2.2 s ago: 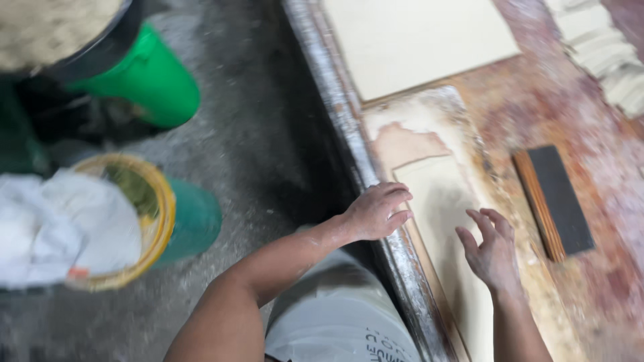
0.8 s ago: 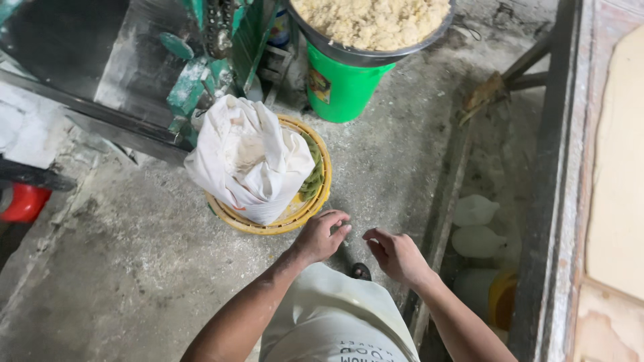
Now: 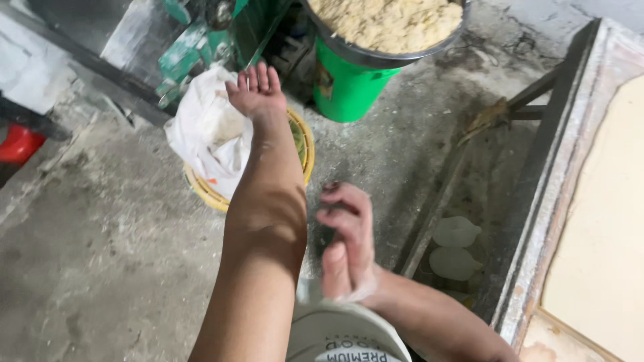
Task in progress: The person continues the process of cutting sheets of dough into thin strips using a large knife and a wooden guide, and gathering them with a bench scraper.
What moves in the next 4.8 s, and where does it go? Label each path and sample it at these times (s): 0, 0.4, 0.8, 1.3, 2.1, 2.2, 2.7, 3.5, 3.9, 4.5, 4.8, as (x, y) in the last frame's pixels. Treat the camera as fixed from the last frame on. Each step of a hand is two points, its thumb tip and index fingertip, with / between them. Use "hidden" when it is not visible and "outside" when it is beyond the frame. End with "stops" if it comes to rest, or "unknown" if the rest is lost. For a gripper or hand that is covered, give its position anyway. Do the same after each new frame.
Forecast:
left hand: (223, 90)/(240, 76) (241, 83)/(258, 74) (256, 78)/(273, 71) (259, 223)/(254, 237) (277, 134)/(286, 146) (271, 116)/(280, 112) (229, 244)/(233, 238) (359, 212)/(360, 210) (374, 123)/(370, 119) (336, 62)/(319, 54) (335, 56)/(332, 59)
right hand: (339, 254)/(322, 223) (301, 244)/(287, 213) (315, 184)/(306, 162) (382, 270)/(381, 262) (357, 292)/(353, 292) (353, 290)/(351, 290) (353, 288)/(353, 291) (397, 239)/(409, 234) (438, 185)/(440, 180) (441, 85)/(436, 78) (441, 53)/(440, 54)

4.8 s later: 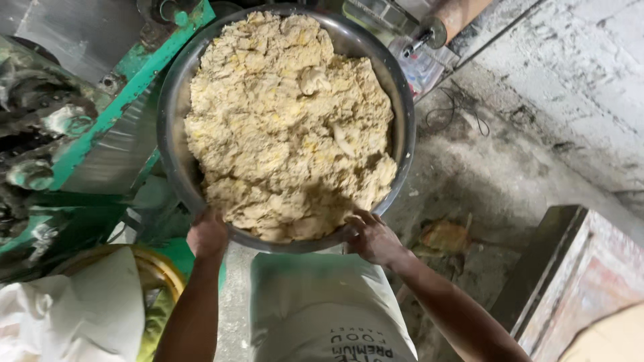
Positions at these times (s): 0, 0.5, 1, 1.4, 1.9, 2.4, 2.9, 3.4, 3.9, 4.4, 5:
crumbly dough mass: (288, 129) (282, 131) (284, 141) (283, 141) (286, 128) (289, 130) (288, 131) (287, 127) (284, 129) stops
left hand: (221, 216)/(219, 217) (331, 244)/(300, 194) (324, 234)/(310, 208) (324, 228)/(307, 211) (319, 225)/(309, 201) (303, 226)/(291, 197) (303, 218)/(294, 192) (314, 227)/(311, 200) (318, 234)/(315, 201) (313, 232)/(315, 199) (315, 227)/(314, 189)
right hand: (351, 242)/(352, 240) (344, 221)/(323, 188) (341, 232)/(328, 203) (341, 228)/(325, 203) (336, 216)/(328, 191) (317, 234)/(305, 200) (321, 232)/(309, 206) (349, 223)/(347, 195) (349, 239)/(343, 196) (342, 158)/(336, 137) (298, 109)/(298, 81)

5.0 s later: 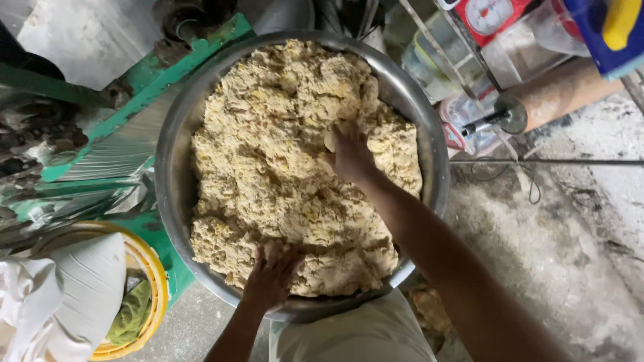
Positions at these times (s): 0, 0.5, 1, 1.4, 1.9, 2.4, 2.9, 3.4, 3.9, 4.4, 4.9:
small pale dough lump: (335, 138) (348, 136) hidden hidden hidden hidden hidden hidden hidden hidden hidden
left hand: (298, 289)/(307, 258) (299, 287)/(307, 256) (297, 297)/(310, 259) (338, 292)/(335, 264) (337, 276)/(331, 258) (330, 263)/(331, 253) (282, 274)/(287, 273) (292, 282)/(301, 268) (282, 305)/(293, 297) outside outside
right hand: (320, 160)/(331, 127) (348, 146)/(346, 140) (316, 295)/(310, 280) (328, 283)/(323, 268) (324, 276)/(325, 263) (329, 267)/(337, 242) (343, 298)/(346, 280) (340, 299)/(339, 289) outside outside outside

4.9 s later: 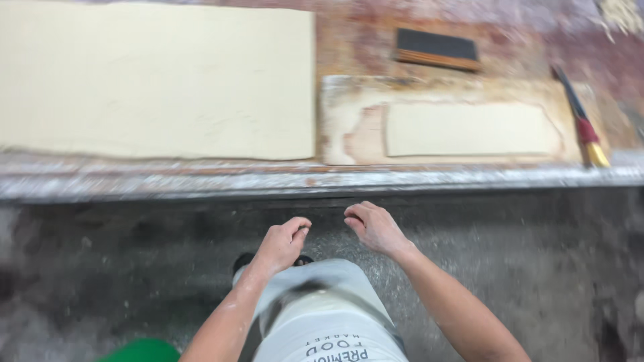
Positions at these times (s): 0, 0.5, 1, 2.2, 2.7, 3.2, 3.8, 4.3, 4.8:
knife with red and yellow handle: (580, 116) (580, 116) (580, 116) (571, 140) (557, 126) (597, 134) (581, 145) (565, 149) (559, 143)
narrow folded dough sheet: (468, 129) (468, 129) (451, 136) (488, 123) (504, 116) (518, 106) stops
thin dough edge trimming: hidden hidden hidden hidden (531, 129) (531, 154) outside hidden hidden
left hand: (305, 237)/(311, 232) (423, 207)/(415, 216) (491, 170)/(480, 173) (516, 152)/(519, 148) (519, 152)/(523, 149) (532, 146)/(527, 148) (547, 135)/(536, 134) (510, 153)/(515, 150) (511, 152)/(514, 150)
right hand: (349, 224)/(347, 221) (447, 241)/(447, 238) (530, 198)/(531, 197) (550, 182)/(547, 185) (534, 169)/(536, 172) (567, 173)/(568, 179) (553, 184)/(553, 189) (546, 193)/(546, 197) (546, 192)/(543, 192)

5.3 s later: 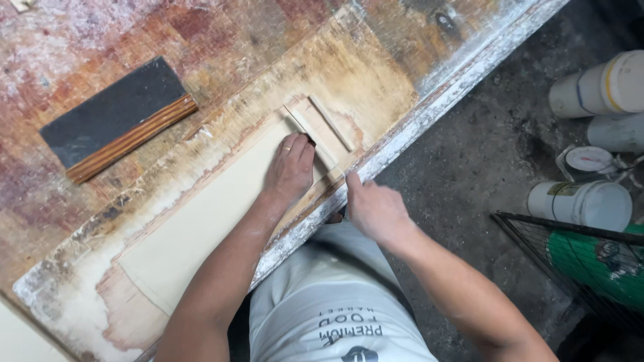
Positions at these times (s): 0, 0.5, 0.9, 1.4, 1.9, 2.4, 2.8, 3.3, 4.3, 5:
knife with red and yellow handle: (325, 156) (321, 157) (316, 153) (315, 163) (299, 151) (296, 152) (293, 156) (297, 173) (279, 160) (287, 180)
narrow folded dough sheet: (216, 213) (210, 218) (206, 218) (203, 217) (200, 220) (198, 227) (193, 230) (191, 230) (187, 232) (181, 246)
left hand: (310, 159)/(312, 154) (304, 163)/(308, 159) (301, 166)/(307, 159) (300, 169)/(304, 163) (295, 175)/(302, 167) (290, 179)/(297, 170) (286, 182)/(293, 174) (281, 183)/(288, 177) (277, 191)/(283, 184) (267, 195)/(271, 192)
right hand: (352, 204)/(355, 203) (353, 203)/(353, 201) (346, 200)/(346, 195) (349, 214)/(349, 207) (330, 202)/(331, 195) (326, 201)/(329, 196) (322, 206)/(325, 202) (330, 223)/(331, 218) (311, 212)/(314, 208) (313, 221)/(315, 222)

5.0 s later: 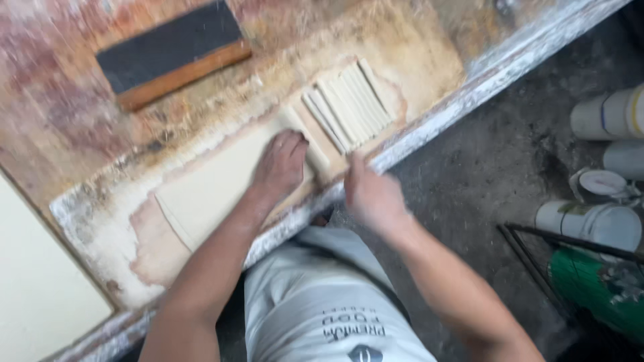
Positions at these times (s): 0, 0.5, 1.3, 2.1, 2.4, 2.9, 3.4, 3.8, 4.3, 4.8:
knife with red and yellow handle: (330, 138) (316, 144) (312, 157) (304, 159) (301, 158) (297, 157) (285, 142) (281, 146) (284, 148) (287, 169)
left hand: (302, 155)/(306, 154) (300, 157)/(308, 152) (294, 163)/(300, 158) (289, 165)/(295, 162) (286, 167)/(292, 162) (286, 169)/(289, 166) (282, 170)/(289, 164) (280, 172)/(285, 166) (275, 174)/(283, 166) (272, 178)/(279, 173)
right hand: (352, 181)/(352, 184) (344, 193)/(345, 187) (336, 207)/(338, 203) (331, 210)/(332, 207) (326, 203)/(329, 201) (323, 210)/(324, 207) (313, 198)/(315, 191) (309, 198)/(311, 194) (308, 197)/(312, 193) (312, 221)/(314, 218)

